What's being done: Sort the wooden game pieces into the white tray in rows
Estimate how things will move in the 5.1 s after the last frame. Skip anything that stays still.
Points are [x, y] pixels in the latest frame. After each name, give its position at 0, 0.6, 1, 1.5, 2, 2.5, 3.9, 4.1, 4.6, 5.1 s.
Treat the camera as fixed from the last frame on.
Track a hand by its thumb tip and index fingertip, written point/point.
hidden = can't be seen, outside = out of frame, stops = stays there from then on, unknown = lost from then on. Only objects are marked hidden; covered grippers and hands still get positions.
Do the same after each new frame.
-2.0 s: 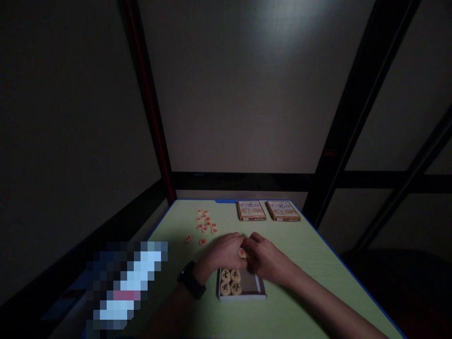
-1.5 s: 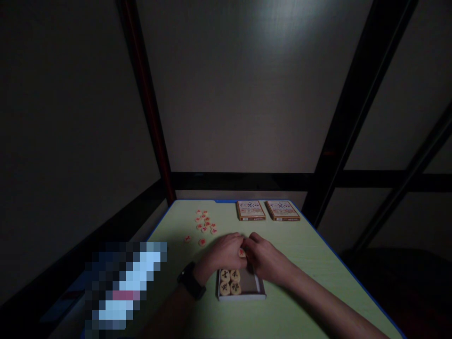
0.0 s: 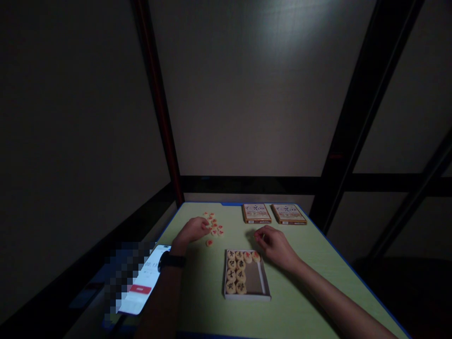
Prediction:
round wooden piece with red character: hidden hidden hidden hidden hidden hidden hidden hidden [258, 228] [255, 237]
left hand: [208, 229]/[210, 228] [215, 228]/[216, 227] [216, 228]/[212, 227] [215, 228]/[212, 229] [208, 217]/[206, 219] [209, 218]/[211, 219] [246, 239]/[255, 227] [249, 238]/[257, 230] [255, 234]/[249, 224] [252, 230]/[250, 227]
right hand: [258, 238]/[254, 240] [258, 240]/[253, 241] [257, 242]/[252, 243] [256, 241]/[251, 244] [255, 240]/[251, 244] [255, 241]/[251, 244] [253, 234]/[249, 230] [255, 234]/[248, 227] [259, 231]/[254, 223] [255, 239]/[249, 231]

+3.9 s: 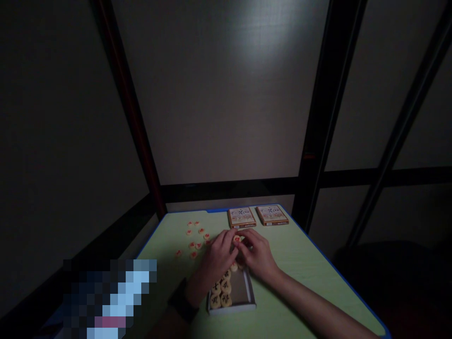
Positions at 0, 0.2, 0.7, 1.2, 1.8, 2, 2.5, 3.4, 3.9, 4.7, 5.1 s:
round wooden piece with red character: [237, 240] [237, 238] [234, 235] [235, 239] [235, 282] hidden hidden hidden hidden hidden hidden
round wooden piece with red character: hidden hidden [241, 233] [238, 243] [238, 256] [238, 260] [238, 270] [235, 274] stops
left hand: [231, 246]/[240, 233] [234, 244]/[241, 235] [239, 240]/[233, 230] [235, 237]/[234, 234] [229, 234]/[227, 239] [229, 239]/[228, 245] [229, 240]/[229, 248] [217, 228]/[219, 233] [181, 255]/[181, 247] [187, 246]/[194, 245] [187, 245]/[192, 243]
right hand: [237, 241]/[233, 237] [239, 240]/[232, 234] [242, 236]/[237, 229] [238, 245]/[232, 238] [240, 283]/[233, 285] [237, 278]/[233, 279] [243, 275]/[240, 272] [239, 279]/[234, 271] [237, 271]/[234, 270] [235, 254]/[239, 263] [236, 253]/[240, 262]

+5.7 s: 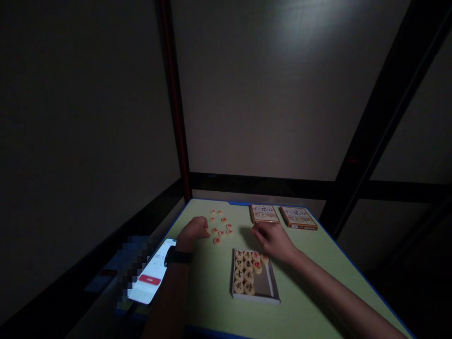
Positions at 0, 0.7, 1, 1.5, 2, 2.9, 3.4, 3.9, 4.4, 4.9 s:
round wooden piece with red character: [220, 212] [217, 210] hidden hidden hidden hidden [258, 233] [263, 233] [263, 246] [264, 260]
round wooden piece with red character: hidden hidden hidden hidden hidden hidden [246, 222] [259, 231] [263, 242] [267, 255]
right hand: [253, 230]/[251, 234] [216, 216]/[217, 211] [233, 212]/[230, 213] [239, 222]/[233, 224] [234, 221]/[228, 221] [221, 215]/[214, 214] [257, 236]/[254, 232] [259, 237]/[264, 236] [259, 243]/[255, 232] [268, 260]/[263, 260]

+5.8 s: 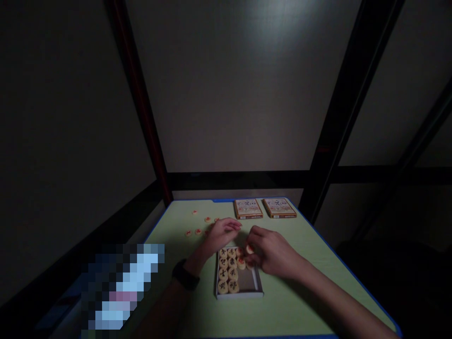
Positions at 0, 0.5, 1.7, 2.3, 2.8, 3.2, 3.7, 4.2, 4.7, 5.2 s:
round wooden piece with red character: [249, 249] [254, 243] hidden [250, 261] stops
round wooden piece with red character: [189, 234] [189, 234] hidden [190, 233] [216, 223] [225, 236] [231, 243] [244, 271] [245, 275] [244, 277]
round wooden piece with red character: hidden [217, 221] [217, 221] [217, 221] hidden hidden hidden [254, 223] [256, 225] [254, 229]
left hand: [238, 234]/[241, 228] [251, 271]/[250, 257] [197, 215]/[202, 213] [187, 235]/[191, 232] [215, 226]/[217, 223] [222, 241]/[226, 235] [231, 254]/[231, 246] [244, 280]/[247, 271] [243, 281]/[250, 277] [240, 269]/[246, 265]
right hand: [252, 256]/[249, 251] [257, 251]/[250, 248] [254, 266]/[243, 258] [245, 248]/[245, 251] [241, 233]/[237, 232] [217, 226]/[218, 221] [217, 221]/[216, 221] [250, 223]/[245, 223] [254, 227]/[252, 229] [252, 232]/[250, 232]

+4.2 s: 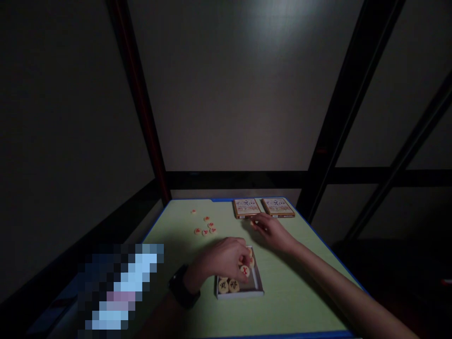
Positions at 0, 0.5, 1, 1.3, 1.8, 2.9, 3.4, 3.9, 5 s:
round wooden piece with red character: [254, 223] [256, 225] [254, 229] [244, 268] [241, 273] stops
round wooden piece with red character: hidden hidden hidden hidden hidden hidden hidden [210, 222] [231, 223]
left hand: [244, 280]/[247, 271] [243, 281]/[249, 276] [240, 269]/[246, 265] [223, 232]/[222, 235] [209, 215]/[208, 222] [206, 220]/[206, 215] [206, 224]/[209, 221] [199, 219]/[203, 214] [207, 220]/[212, 216]
right hand: [250, 223]/[245, 223] [254, 227]/[252, 229] [252, 232]/[250, 232] [247, 271]/[237, 270] [246, 279]/[238, 276] [249, 238]/[247, 243] [250, 239]/[248, 244] [232, 225]/[222, 225] [233, 225]/[226, 223]

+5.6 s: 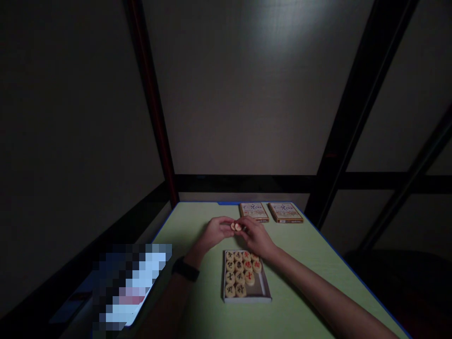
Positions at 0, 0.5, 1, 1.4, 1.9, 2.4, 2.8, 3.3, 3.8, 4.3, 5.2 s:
round wooden piece with red character: [233, 226] [235, 230] [245, 241] [253, 251] [266, 267] [259, 277] stops
round wooden piece with red character: [238, 227] [237, 232] [244, 246] [250, 260] [260, 281] hidden hidden hidden hidden hidden hidden
round wooden piece with red character: hidden hidden hidden hidden hidden [205, 233] [205, 232] [205, 232] [208, 232] [219, 232] [212, 214]
round wooden piece with red character: [219, 233] [219, 233] [219, 233] [219, 233] [219, 233] [219, 233] [219, 233] [221, 233] [227, 232] [231, 233] [219, 229]
left hand: [239, 235]/[235, 224] [237, 236]/[238, 222] [230, 228]/[232, 216] [216, 221]/[220, 213] [216, 220]/[219, 213] [213, 217]/[215, 214] [207, 233]/[206, 233] [206, 239]/[209, 235] [210, 233]/[211, 232] [219, 235]/[224, 233] [213, 217]/[215, 212]
right hand: [237, 230]/[234, 227] [238, 230]/[233, 227] [258, 278]/[251, 276] [265, 289]/[254, 281] [268, 276]/[263, 273] [265, 286]/[251, 275] [262, 271]/[249, 268] [221, 238]/[217, 236] [231, 235]/[220, 231] [234, 237]/[228, 235] [218, 232]/[216, 231]

